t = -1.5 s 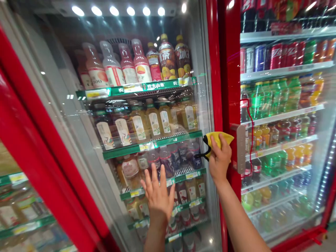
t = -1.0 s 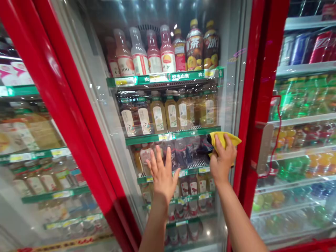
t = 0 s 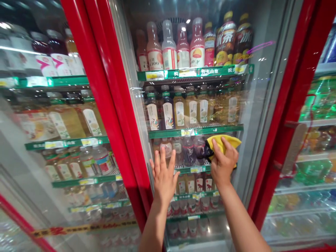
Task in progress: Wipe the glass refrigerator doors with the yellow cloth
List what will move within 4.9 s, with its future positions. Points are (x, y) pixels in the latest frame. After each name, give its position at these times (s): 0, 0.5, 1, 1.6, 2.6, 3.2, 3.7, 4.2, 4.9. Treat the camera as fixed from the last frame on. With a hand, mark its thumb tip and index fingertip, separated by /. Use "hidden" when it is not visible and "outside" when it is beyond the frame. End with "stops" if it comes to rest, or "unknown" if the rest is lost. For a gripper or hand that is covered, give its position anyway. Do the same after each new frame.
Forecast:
yellow cleaning cloth: (224, 146) (203, 151) (182, 148) (162, 157) (146, 153) (163, 180) (163, 170) (170, 162) (183, 172)
left hand: (177, 170)/(174, 151) (160, 178)/(165, 159) (151, 183)/(152, 165) (144, 189)/(136, 174) (137, 186)/(122, 172) (146, 203)/(140, 186) (151, 199)/(144, 184) (150, 199)/(144, 183) (161, 182)/(161, 166)
right hand: (215, 154)/(209, 142) (196, 159)/(190, 147) (176, 156)/(170, 146) (156, 164)/(146, 154) (138, 158)/(127, 154) (157, 190)/(148, 187) (155, 181)/(145, 174) (164, 173)/(153, 166) (178, 178)/(168, 172)

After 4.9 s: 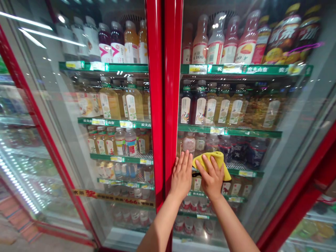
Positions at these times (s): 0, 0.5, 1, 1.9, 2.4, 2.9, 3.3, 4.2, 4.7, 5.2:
yellow cleaning cloth: (211, 165) (225, 159) (239, 153) (257, 163) (272, 166) (286, 165) (302, 171) (301, 179) (293, 177) (279, 178)
left hand: (187, 169)/(191, 155) (199, 170)/(202, 156) (205, 169)/(209, 154) (220, 171)/(230, 157) (230, 174)/(239, 160) (244, 175)/(252, 160) (249, 175)/(258, 161) (250, 181)/(261, 167) (240, 182)/(252, 169) (230, 183)/(239, 169)
right hand: (204, 169)/(196, 161) (217, 165)/(210, 157) (228, 158)/(222, 150) (250, 168)/(241, 159) (263, 172)/(257, 163) (277, 171)/(268, 160) (291, 179)/(289, 165) (292, 188)/(295, 173) (281, 183)/(283, 171) (266, 183)/(267, 169)

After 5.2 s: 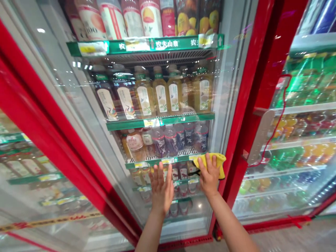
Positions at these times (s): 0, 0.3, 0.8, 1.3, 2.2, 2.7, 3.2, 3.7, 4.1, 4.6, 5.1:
yellow cleaning cloth: (209, 165) (189, 178) (173, 182) (158, 185) (132, 192) (128, 197) (118, 194) (120, 194) (130, 193) (135, 195) (154, 196)
left hand: (170, 179)/(171, 166) (158, 187)/(160, 172) (136, 196)/(143, 179) (124, 201)/(126, 185) (103, 213)/(100, 199) (96, 221)/(92, 207) (100, 221)/(106, 203) (105, 221)/(112, 202) (114, 221)/(121, 205) (110, 228)/(114, 206) (131, 223)/(128, 202)
right hand: (203, 171)/(197, 160) (184, 182)/(174, 176) (170, 185)/(157, 179) (154, 190)/(141, 183) (125, 198)/(113, 192) (122, 209)/(111, 204) (112, 204)/(99, 202) (114, 206)/(101, 203) (119, 208)/(111, 202) (127, 208)/(118, 203) (151, 207)/(140, 204)

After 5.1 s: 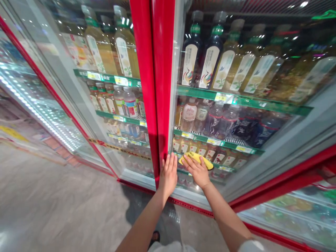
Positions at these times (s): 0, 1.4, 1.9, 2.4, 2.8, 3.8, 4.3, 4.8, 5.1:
yellow cleaning cloth: (196, 160) (239, 175) (254, 180) (268, 178) (269, 184) (259, 183) (257, 185) (258, 184) (259, 181)
left hand: (174, 171)/(176, 156) (207, 184)/(213, 168) (225, 186)/(231, 170) (235, 187)/(241, 171) (236, 187)/(241, 170) (219, 184)/(232, 174) (214, 181)/(229, 174) (217, 177)/(229, 175) (219, 178)/(229, 177)
right hand: (191, 167)/(183, 161) (234, 180)/(222, 173) (248, 185)/(238, 182) (262, 188)/(252, 184) (264, 191)/(253, 188) (256, 191)/(251, 181) (253, 190)/(251, 181) (252, 189)/(251, 181) (253, 184)/(252, 179)

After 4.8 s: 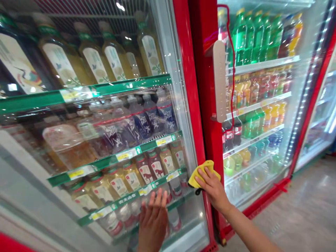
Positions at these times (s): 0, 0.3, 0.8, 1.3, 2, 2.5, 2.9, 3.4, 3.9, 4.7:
yellow cleaning cloth: (204, 175) (201, 171) (206, 182) (203, 175) (190, 175) (180, 183) (168, 183) (156, 195) (131, 203) (112, 221)
left hand: (161, 210)/(167, 194) (167, 207)/(168, 196) (172, 206)/(172, 195) (172, 206)/(171, 194) (163, 211)/(157, 197) (153, 217)/(144, 203) (136, 222)/(121, 211) (123, 235)/(116, 221) (101, 241)/(86, 230) outside
right hand: (205, 185)/(195, 179) (201, 180)/(193, 174) (204, 186)/(196, 184) (202, 180)/(195, 175) (183, 181)/(177, 173) (176, 189)/(164, 189) (159, 191)/(148, 186) (148, 202)/(137, 200) (121, 215)/(106, 215) (99, 237)/(85, 244)

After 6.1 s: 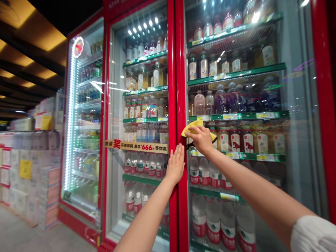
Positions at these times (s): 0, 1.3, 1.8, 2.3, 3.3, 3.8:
yellow cleaning cloth: (198, 131) (194, 140) (198, 137) (203, 137) (233, 145) (254, 150)
left hand: (182, 162)/(184, 146) (182, 171)/(182, 150) (183, 170)/(183, 149) (184, 170)/(186, 150) (206, 161)/(208, 143) (222, 159)/(225, 140)
right hand: (191, 136)/(184, 134) (184, 146)/(179, 145) (190, 147)/(183, 143) (196, 147)/(188, 142) (228, 154)/(217, 148) (246, 157)/(235, 151)

